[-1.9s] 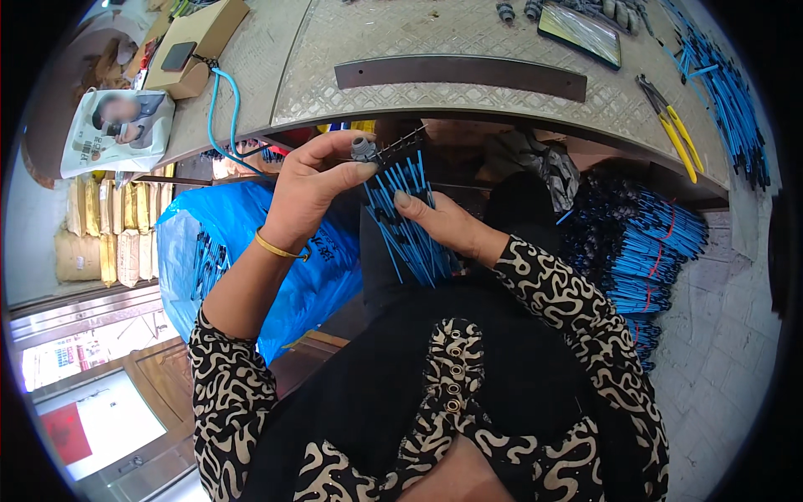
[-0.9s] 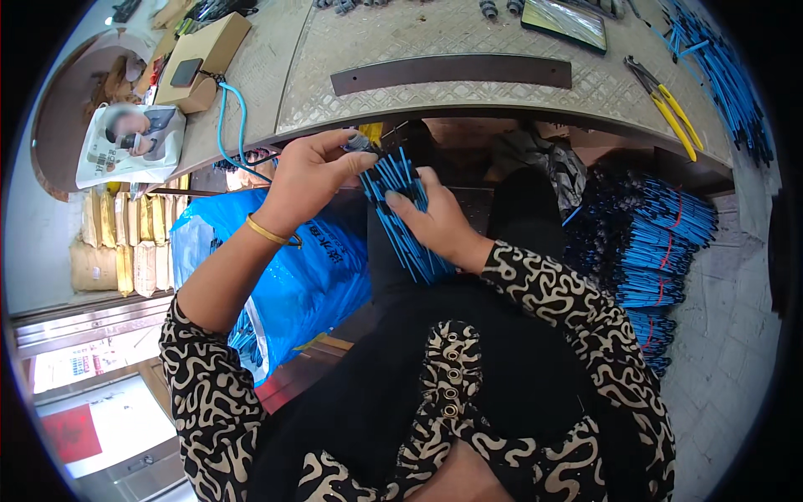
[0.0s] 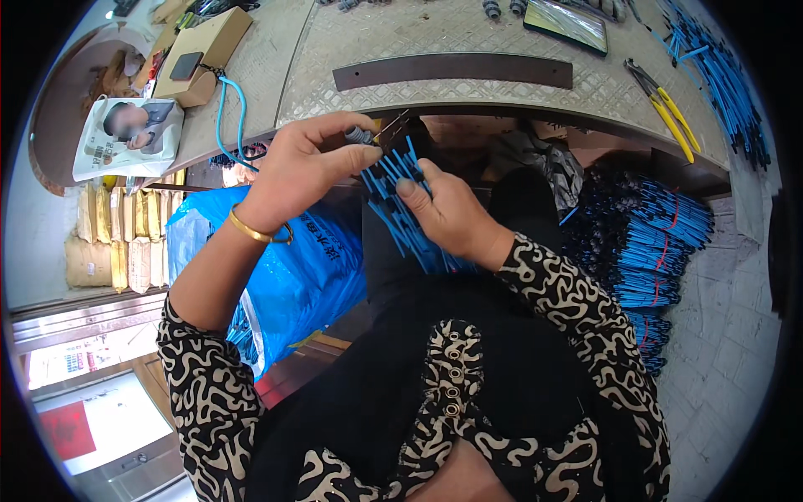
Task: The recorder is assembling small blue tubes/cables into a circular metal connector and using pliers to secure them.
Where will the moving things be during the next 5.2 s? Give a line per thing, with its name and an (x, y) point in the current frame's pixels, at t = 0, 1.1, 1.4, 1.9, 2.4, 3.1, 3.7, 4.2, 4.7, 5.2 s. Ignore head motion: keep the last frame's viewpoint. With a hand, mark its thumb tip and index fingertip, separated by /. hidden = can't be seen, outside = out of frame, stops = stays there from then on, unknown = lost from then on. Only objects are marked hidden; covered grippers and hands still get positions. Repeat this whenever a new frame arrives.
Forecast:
bundle of blue umbrella ribs: (401, 213) (418, 217) (430, 216) (430, 220) (432, 217) (436, 236) (443, 225) (452, 196) (452, 227) (463, 232)
grey round slotted connector: (360, 136) (377, 147) (390, 146) (385, 144) (380, 143) (391, 166) (409, 169) (441, 117) (453, 174) (447, 186)
left hand: (373, 155)/(376, 133) (385, 161)/(395, 127) (407, 156)/(413, 138) (402, 149)/(411, 143) (391, 147)/(411, 138) (430, 157)/(417, 155) (444, 174)/(429, 170) (471, 128)/(453, 120) (477, 183)/(460, 173) (473, 204)/(460, 192)
right hand: (399, 189)/(401, 179) (421, 187)/(421, 189) (429, 189)/(431, 190) (437, 184)/(439, 175) (425, 184)/(436, 180) (440, 212)/(446, 202) (435, 164)/(439, 151) (468, 118)/(476, 121) (473, 161)/(480, 155) (491, 199)/(478, 181)

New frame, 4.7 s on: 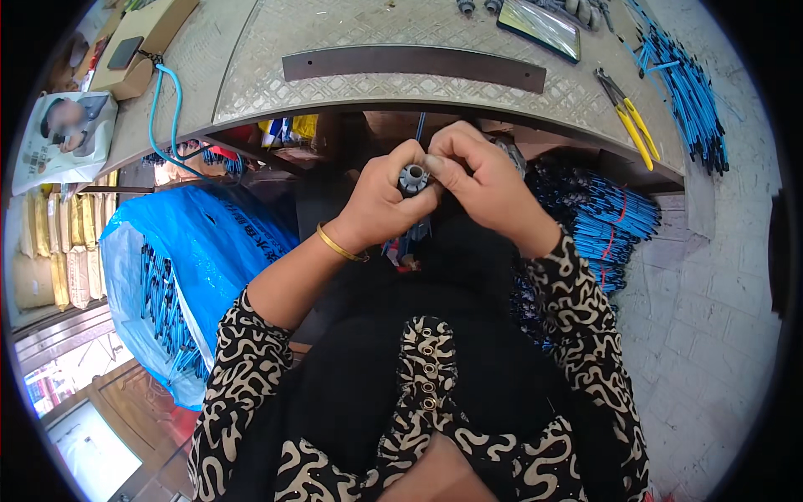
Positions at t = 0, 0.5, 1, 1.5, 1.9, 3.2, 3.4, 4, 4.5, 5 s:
bundle of blue umbrella ribs: (412, 236) (425, 242) (430, 230) (419, 240) (420, 241) (407, 247) (405, 253) (404, 238) (406, 240) (413, 256)
grey round slotted connector: (413, 178) (406, 191) (417, 179) (419, 185) (419, 188) (392, 195) (398, 205) (393, 181) (396, 182) (413, 202)
yellow-handled pliers: (626, 110) (626, 110) (626, 110) (567, 150) (510, 170) (489, 217) (486, 255) (481, 212) (479, 218) (483, 250)
left hand: (438, 188)/(421, 177) (434, 211)/(420, 198) (443, 191)/(433, 185) (438, 199)/(428, 187) (434, 203)/(429, 188) (432, 246)/(425, 203) (436, 254)/(431, 208) (434, 228)/(424, 194) (436, 230)/(431, 183) (444, 257)/(449, 213)
right hand: (437, 166)/(445, 160) (455, 207)/(443, 189) (563, 128)/(567, 123) (567, 178)/(570, 161) (528, 176)/(515, 154) (503, 274)/(478, 219) (523, 271)/(476, 266) (504, 264)/(456, 270) (488, 258)/(466, 236) (499, 258)/(497, 283)

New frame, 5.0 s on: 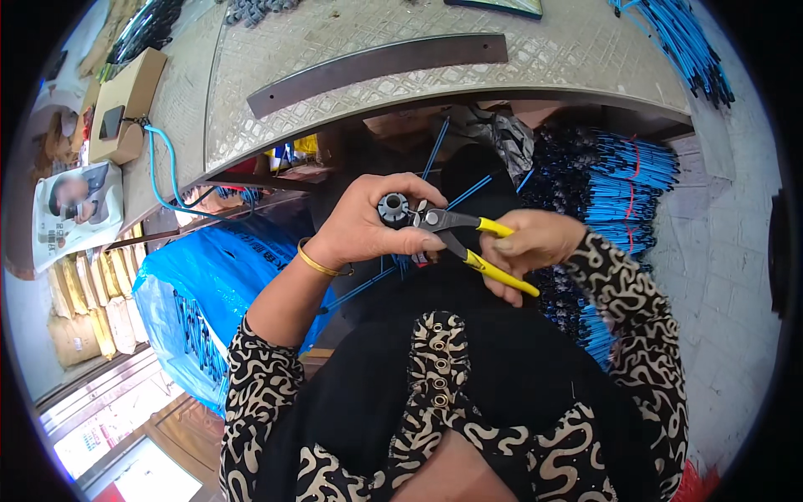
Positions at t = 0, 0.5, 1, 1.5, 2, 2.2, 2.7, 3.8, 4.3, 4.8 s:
bundle of blue umbrella ribs: (404, 260) (402, 259) (399, 236) (386, 245) (375, 248) (383, 248) (382, 254) (388, 254) stops
grey round slotted connector: (394, 207) (390, 209) (371, 183) (341, 195) (340, 193) (348, 192) (351, 195) (383, 188) (390, 185) (395, 188)
yellow-handled pliers: (474, 241) (479, 231) (456, 195) (400, 208) (437, 217) (443, 216) (429, 226) (466, 238) (461, 252) (468, 245)
left hand: (433, 256)/(435, 209) (434, 244)/(432, 215) (424, 198)/(415, 166) (384, 216)/(377, 148) (387, 218)/(378, 199) (390, 224)/(383, 200) (393, 230)/(384, 207) (418, 231)/(414, 195) (420, 225)/(420, 189) (415, 237)/(425, 194)
right hand: (495, 244)/(500, 270) (496, 240)/(499, 252) (473, 231)/(483, 208) (395, 229)/(394, 214) (458, 251)/(434, 225) (462, 252)/(437, 228) (435, 254)/(429, 244) (492, 260)/(457, 270) (501, 260)/(460, 274) (479, 256)/(471, 260)

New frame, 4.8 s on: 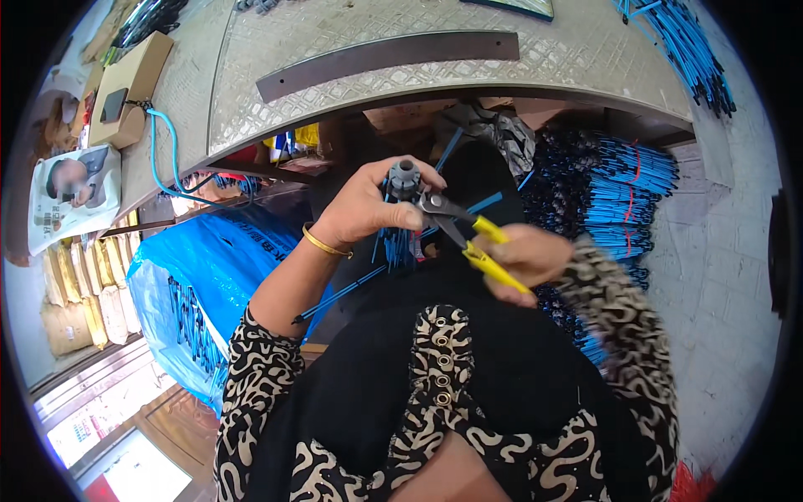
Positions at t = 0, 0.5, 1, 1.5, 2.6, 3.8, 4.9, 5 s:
bundle of blue umbrella ribs: (399, 243) (403, 248) (399, 248) (397, 231) (361, 271) (345, 271) (369, 284) (371, 280)
grey round slotted connector: (404, 177) (399, 187) (388, 186) (373, 161) hidden hidden hidden hidden
yellow-handled pliers: (473, 237) (482, 227) (472, 227) (456, 186) (608, 74) stops
left hand: (423, 225)/(432, 185) (431, 236)/(444, 192) (424, 231)/(423, 201) (416, 190)/(413, 166) (283, 202)/(313, 201) (329, 248)/(337, 255) (343, 286)/(350, 272) (345, 279)/(351, 267)
right hand: (483, 248)/(474, 253) (499, 230)/(504, 251) (479, 247)/(486, 258) (481, 218)/(489, 200) (360, 274)/(327, 255) (406, 262)/(351, 196) (385, 292)/(380, 279) (384, 290)/(380, 279)

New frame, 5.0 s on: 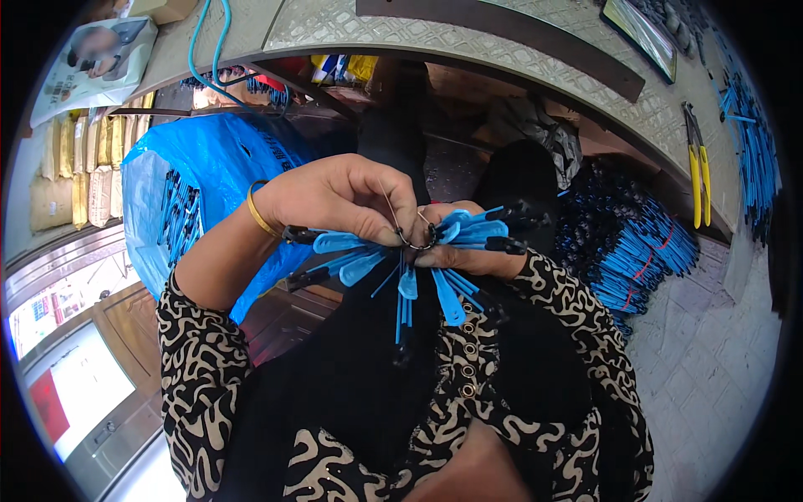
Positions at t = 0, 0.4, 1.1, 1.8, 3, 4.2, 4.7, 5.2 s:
bundle of blue umbrella ribs: (412, 255) (424, 236) (450, 226) (457, 227) (425, 255) (446, 258) (453, 264) (446, 281)
grey slotted tube runner: hidden hidden hidden hidden (435, 233) (440, 232) (449, 242) (451, 269)
left hand: (393, 249)/(402, 238) (406, 229)/(414, 224) (445, 218)/(464, 209) outside (426, 236)/(438, 226) (433, 260)/(450, 224) (440, 262)/(455, 229) (425, 283)/(455, 248)
right hand: (417, 268)/(412, 252) (432, 244)/(419, 226) (452, 246)/(442, 228) (465, 244)/(440, 217) (421, 265)/(443, 244) (444, 251)/(439, 230) (469, 254)/(449, 239) (457, 275)/(438, 249)

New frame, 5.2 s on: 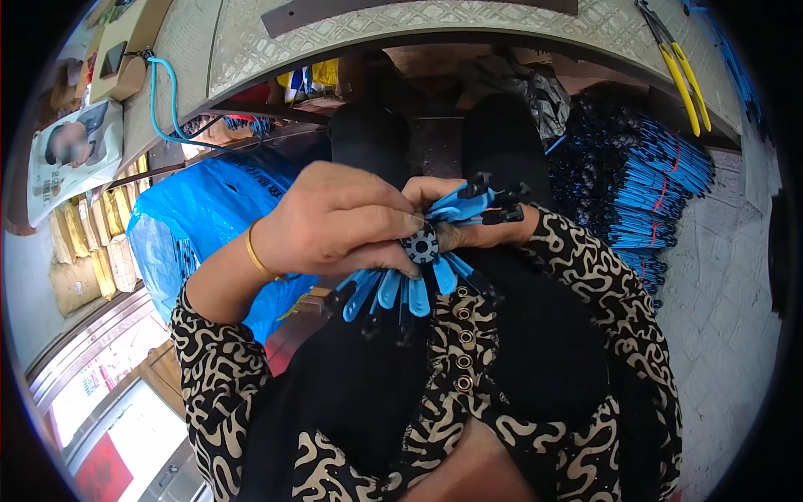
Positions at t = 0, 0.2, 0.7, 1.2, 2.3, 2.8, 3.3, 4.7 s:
bundle of blue umbrella ribs: (420, 260) (417, 267) (362, 124) (357, 141) (333, 150) (379, 133) (372, 147) (380, 158)
yellow-handled pliers: (673, 58) (673, 58) (673, 58) (673, 58) (659, 48) (665, 89) (492, 115) (487, 156)
grey slotted tube runner: (422, 246) (420, 268) (364, 129) (348, 144) (327, 163) (364, 141) (362, 153) (366, 159)
left hand: (398, 267)/(411, 223) (415, 235)/(422, 176) (386, 172)/(341, 121) (356, 162)/(347, 129) (365, 165)/(358, 151) (388, 153)/(373, 140) (390, 167)/(375, 139) (388, 176)/(381, 159)
right hand: (429, 251)/(412, 229) (430, 276)/(391, 247) (367, 155)/(363, 123) (367, 185)/(370, 147) (676, 54)/(688, 46) (665, 110)/(642, 109) (532, 153)/(494, 122) (512, 189)/(495, 164)

